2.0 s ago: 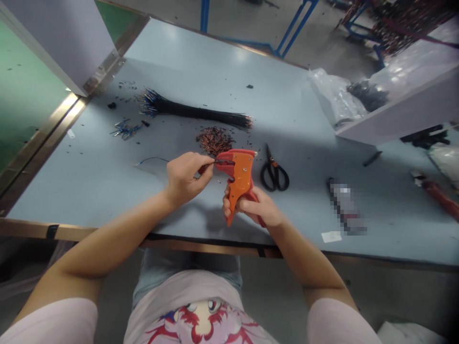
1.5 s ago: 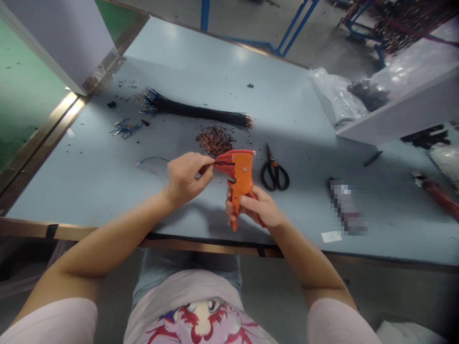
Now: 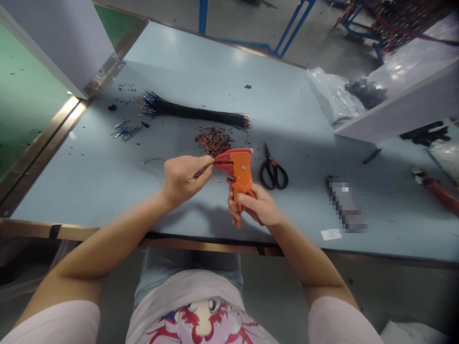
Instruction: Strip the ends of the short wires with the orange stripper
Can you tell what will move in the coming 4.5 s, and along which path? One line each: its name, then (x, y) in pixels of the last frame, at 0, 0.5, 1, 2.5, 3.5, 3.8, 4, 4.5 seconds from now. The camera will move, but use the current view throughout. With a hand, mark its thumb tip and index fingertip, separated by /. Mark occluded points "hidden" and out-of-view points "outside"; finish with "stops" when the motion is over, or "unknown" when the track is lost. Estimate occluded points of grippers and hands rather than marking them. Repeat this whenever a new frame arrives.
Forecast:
left hand: (211, 164)/(213, 166) (210, 162)/(212, 161) (208, 164)/(211, 161) (220, 181)/(224, 182) (207, 157)/(209, 157) (198, 152)/(203, 150) (191, 147)/(194, 144) (201, 150)/(203, 150)
right hand: (235, 196)/(232, 197) (251, 198)/(231, 192) (264, 202)/(230, 192) (238, 183)/(230, 185) (227, 184)/(225, 168) (221, 214)/(221, 189) (223, 209)/(221, 190) (246, 175)/(229, 174)

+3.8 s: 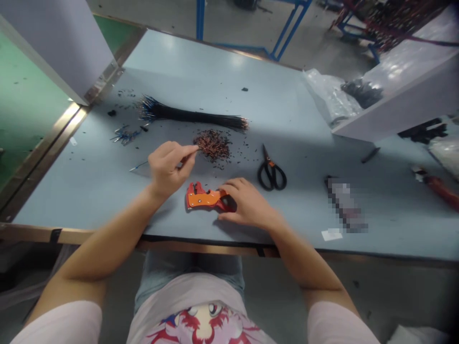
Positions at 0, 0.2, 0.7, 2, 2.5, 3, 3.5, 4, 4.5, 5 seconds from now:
left hand: (195, 154)/(200, 152) (188, 150)/(191, 147) (198, 152)/(200, 153) (224, 180)/(225, 177) (223, 179)/(226, 177) (224, 180)/(227, 178) (225, 179)/(227, 178) (205, 165)/(206, 156) (162, 151)/(164, 149) (179, 153)/(180, 152)
right hand: (220, 216)/(220, 190) (222, 211)/(220, 192) (244, 176)/(226, 175) (240, 189)/(227, 194) (238, 185)/(229, 195) (241, 185)/(230, 196) (238, 182)/(230, 197) (251, 163)/(233, 177) (249, 163)/(235, 171) (240, 169)/(228, 176)

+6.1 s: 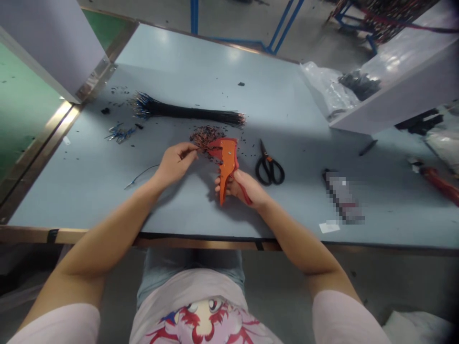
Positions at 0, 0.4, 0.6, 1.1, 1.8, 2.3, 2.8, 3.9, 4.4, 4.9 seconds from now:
left hand: (196, 152)/(200, 153) (198, 154)/(205, 152) (199, 156)/(206, 154) (200, 158)/(206, 158) (202, 158)/(205, 158) (200, 159)/(204, 161) (201, 160)/(203, 165) (200, 160)/(202, 164) (201, 161)/(200, 168) (201, 162)/(199, 171)
right hand: (233, 171)/(221, 172) (231, 178)/(219, 176) (231, 178)/(220, 176) (230, 177)/(218, 179) (232, 179)/(220, 183) (233, 179)/(221, 185) (231, 183)/(220, 187) (230, 183)/(220, 186) (230, 183)/(222, 187) (231, 184)/(224, 189)

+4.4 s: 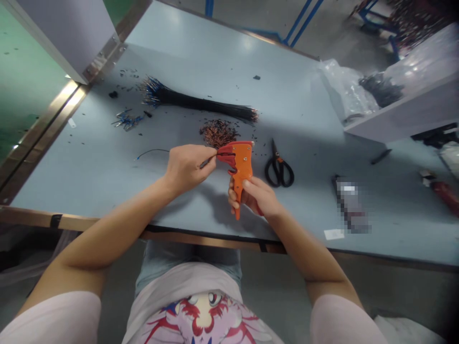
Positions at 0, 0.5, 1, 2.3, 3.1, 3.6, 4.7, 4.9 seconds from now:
left hand: (213, 157)/(211, 163) (213, 157)/(210, 166) (210, 151)/(213, 153) (216, 157)/(220, 159) (214, 157)/(215, 159) (213, 158)/(215, 160) (214, 158)/(216, 160) (213, 154)/(215, 154)
right hand: (243, 182)/(232, 186) (244, 183)/(234, 188) (270, 168)/(248, 171) (245, 192)/(231, 184) (245, 189)/(234, 188) (236, 198)/(235, 193) (241, 191)/(238, 191) (247, 192)/(231, 184)

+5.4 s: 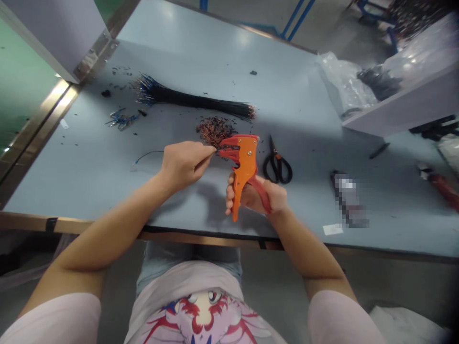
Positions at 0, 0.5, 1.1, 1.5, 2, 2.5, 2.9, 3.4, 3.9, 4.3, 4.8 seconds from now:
left hand: (209, 155)/(213, 154) (199, 142)/(204, 140) (209, 161)/(214, 156) (222, 176)/(232, 176) (211, 153)/(216, 152) (215, 161)/(222, 159) (215, 163)/(222, 162) (227, 181)/(230, 177) (209, 152)/(213, 152) (209, 153)/(214, 151) (191, 129)/(194, 128)
right hand: (266, 181)/(233, 183) (237, 181)/(231, 174) (222, 190)/(225, 173) (242, 182)/(236, 178) (281, 164)/(274, 164) (240, 172)/(235, 172) (248, 164)/(252, 149) (234, 182)/(231, 179) (246, 169)/(240, 164) (241, 169)/(238, 152) (220, 201)/(225, 181)

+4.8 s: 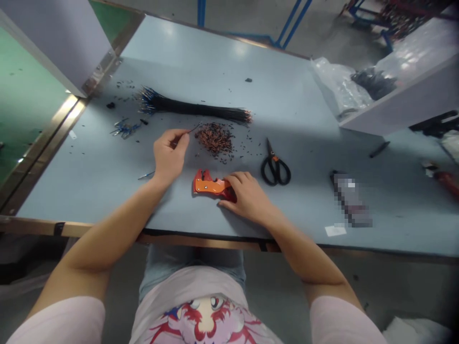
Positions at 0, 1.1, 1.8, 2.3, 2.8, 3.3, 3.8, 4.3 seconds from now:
left hand: (189, 135)/(191, 134) (209, 152)/(209, 151) (210, 154)/(209, 155) (210, 154)/(210, 156) (210, 155)/(209, 157) (217, 162)/(217, 163) (228, 171)/(229, 170) (229, 174)/(230, 173)
right hand: (219, 203)/(223, 184) (245, 176)/(229, 172) (245, 182)/(227, 177) (244, 183)/(226, 179) (243, 185)/(227, 183) (249, 171)/(235, 173) (247, 179)/(230, 185) (246, 179)/(233, 186)

